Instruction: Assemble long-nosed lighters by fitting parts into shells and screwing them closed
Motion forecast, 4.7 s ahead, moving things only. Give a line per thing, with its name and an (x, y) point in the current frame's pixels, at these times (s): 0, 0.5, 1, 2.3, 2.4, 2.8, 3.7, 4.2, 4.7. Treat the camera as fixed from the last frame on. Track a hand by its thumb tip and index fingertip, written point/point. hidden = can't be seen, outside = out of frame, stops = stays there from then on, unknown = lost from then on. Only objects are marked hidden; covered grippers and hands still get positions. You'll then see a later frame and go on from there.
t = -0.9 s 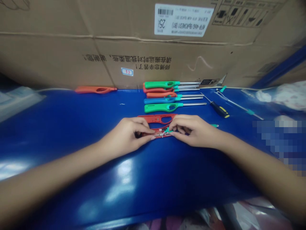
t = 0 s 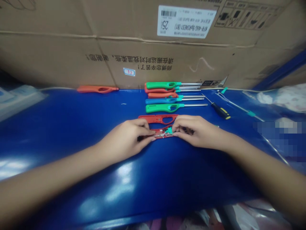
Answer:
left hand: (155, 138)/(159, 136) (155, 139)/(157, 138) (152, 140)/(158, 134) (156, 140)/(166, 136) (156, 140)/(165, 136) (157, 140)/(166, 136) (159, 139)/(161, 136) (156, 138)/(160, 136) (155, 145)/(166, 138)
right hand: (175, 134)/(175, 134) (174, 134)/(176, 134) (177, 132)/(175, 135) (166, 133)/(165, 129) (166, 132)/(165, 130) (167, 131)/(165, 130) (165, 131)/(165, 130) (170, 127)/(167, 126) (178, 135)/(177, 136)

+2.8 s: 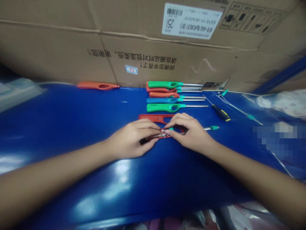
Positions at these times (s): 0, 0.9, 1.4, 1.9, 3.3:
left hand: (157, 140)/(167, 136) (159, 138)/(162, 136) (157, 138)/(161, 136) (155, 144)/(166, 137) (155, 141)/(168, 139)
right hand: (167, 130)/(166, 130) (166, 131)/(166, 130) (171, 127)/(168, 126) (179, 135)/(177, 136) (179, 135)/(177, 140)

